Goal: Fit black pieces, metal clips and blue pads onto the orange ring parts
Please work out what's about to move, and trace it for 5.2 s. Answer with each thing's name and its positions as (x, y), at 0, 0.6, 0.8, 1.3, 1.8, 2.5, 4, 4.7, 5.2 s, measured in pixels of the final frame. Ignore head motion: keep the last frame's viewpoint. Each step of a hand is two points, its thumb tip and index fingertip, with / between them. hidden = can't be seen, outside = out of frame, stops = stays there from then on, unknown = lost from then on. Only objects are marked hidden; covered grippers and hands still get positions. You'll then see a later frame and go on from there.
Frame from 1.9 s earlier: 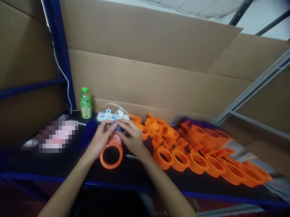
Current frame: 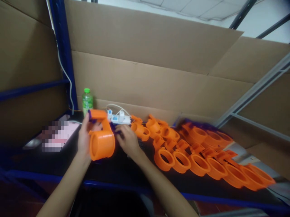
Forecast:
orange ring part: (102, 142) (114, 134) (114, 133) (114, 134) (112, 137) (115, 135) (118, 138) (162, 120) (175, 126)
small blue clip: (90, 115) (98, 118) (98, 118) (99, 119) (100, 123) (111, 134) (117, 137) (149, 105) hidden
blue plastic pad: (113, 128) (122, 118) (122, 118) (121, 119) (119, 121) (123, 131) (126, 133) (158, 106) (173, 116)
left hand: (90, 112)/(101, 112) (101, 117)/(101, 112) (102, 117)/(102, 111) (103, 118)/(101, 110) (110, 123)/(99, 109) (121, 136)/(111, 113) (125, 142)/(119, 119) (111, 121)/(107, 113) (115, 124)/(115, 118)
right hand: (118, 133)/(115, 132) (134, 118)/(129, 122) (133, 119)/(130, 124) (131, 121)/(128, 125) (129, 122)/(127, 125) (125, 124)/(122, 122) (126, 124)/(123, 127) (159, 125)/(163, 109) unknown

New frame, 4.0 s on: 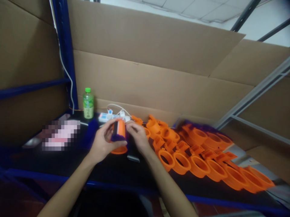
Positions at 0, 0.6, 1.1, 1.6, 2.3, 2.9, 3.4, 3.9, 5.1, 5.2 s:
orange ring part: (119, 139) (162, 121) (176, 128) (184, 132) (183, 133) (181, 135) stops
small blue clip: (118, 137) (149, 106) hidden hidden hidden hidden hidden hidden hidden hidden
blue plastic pad: (126, 134) (158, 107) (174, 117) (185, 123) hidden hidden hidden hidden hidden hidden
orange ring part: (162, 126) (162, 126) (162, 126) (162, 126) (163, 126) (128, 150) (117, 149) (116, 153) (115, 156) (115, 156)
left hand: (126, 142)/(120, 119) (112, 121)/(108, 113) (116, 124)/(116, 119) (119, 126)/(120, 122) (119, 125)/(122, 123) (122, 128)/(124, 120) (116, 123)/(116, 119) (119, 126)/(119, 123) (122, 128)/(123, 125) (122, 128)/(123, 126)
right hand: (127, 125)/(124, 127) (160, 126)/(164, 110) unknown

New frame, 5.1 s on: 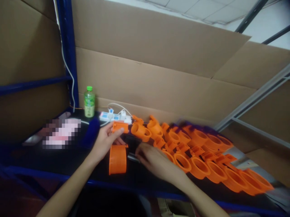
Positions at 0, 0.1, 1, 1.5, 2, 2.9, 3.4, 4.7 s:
orange ring part: (118, 156) (118, 157) (119, 158) (117, 163) (117, 164) (118, 167) (121, 168) (121, 163)
thin metal clip: (132, 156) (132, 156) (133, 153) (140, 136) (141, 137) (137, 136) (128, 132) (127, 128)
left hand: (124, 128)/(125, 125) (125, 128)/(125, 126) (127, 130)/(127, 125) (130, 135)/(131, 128) (130, 136)/(132, 127) (134, 143)/(134, 130) (135, 142)/(136, 135) (133, 136)/(132, 132)
right hand: (139, 152)/(139, 155) (138, 156)/(138, 158) (138, 152)/(137, 153) (143, 133)/(143, 138) (144, 134)/(145, 139) (141, 133)/(142, 138) (132, 127)/(133, 133) (140, 137)/(137, 133)

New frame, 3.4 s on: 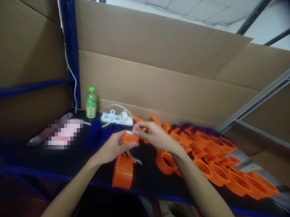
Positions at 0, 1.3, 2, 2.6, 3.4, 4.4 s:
orange ring part: (124, 169) (124, 164) (119, 158) (109, 144) (119, 154) (119, 156)
black plastic piece: hidden (136, 135) (116, 125) (100, 117) (117, 124) hidden
left hand: (137, 143)/(137, 136) (135, 137)/(133, 133) (117, 122)/(121, 127) (97, 115)/(106, 115) (113, 120)/(122, 128) (116, 121)/(117, 128)
right hand: (134, 128)/(134, 134) (141, 138)/(139, 134) (124, 130)/(115, 126) (120, 139)/(119, 139) (129, 127)/(127, 123) (126, 135)/(126, 124)

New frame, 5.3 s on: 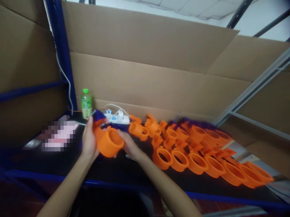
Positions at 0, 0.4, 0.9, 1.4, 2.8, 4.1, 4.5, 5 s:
orange ring part: (109, 140) (113, 138) (103, 135) (107, 140) (111, 135) (112, 135) (115, 136) (116, 135)
small blue clip: (99, 116) (103, 119) (89, 115) (95, 116) (98, 118) (101, 121) (110, 130) (112, 135)
blue plastic pad: hidden hidden hidden hidden (115, 125) (113, 123) (121, 128) (123, 132)
left hand: (93, 116)/(103, 118) (104, 118)/(99, 113) (90, 114)/(87, 115) (97, 115)/(94, 117) (102, 118)/(95, 116) (107, 121)/(95, 115) (117, 130)/(108, 112) (120, 136)/(112, 114)
right hand: (118, 129)/(107, 133) (120, 128)/(115, 124) (112, 125)/(109, 125) (107, 130)/(108, 123) (117, 128)/(113, 122) (118, 128)/(113, 119) (119, 123)/(117, 117) (122, 125)/(121, 122)

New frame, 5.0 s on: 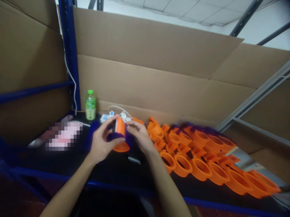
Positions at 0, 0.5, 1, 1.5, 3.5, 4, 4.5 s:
orange ring part: (121, 137) (119, 133) (119, 135) (123, 137) hidden hidden (185, 132)
black plastic piece: (114, 126) (114, 130) (117, 135) (116, 128) hidden hidden hidden
small blue clip: (116, 136) (119, 141) (121, 146) (120, 139) hidden hidden (175, 123)
blue plastic pad: (127, 134) (129, 135) (130, 139) (129, 135) hidden hidden (185, 123)
left hand: (124, 138)/(117, 116) (124, 141)/(118, 119) (125, 145)/(122, 122) (125, 141)/(120, 118) (121, 127)/(125, 128) stops

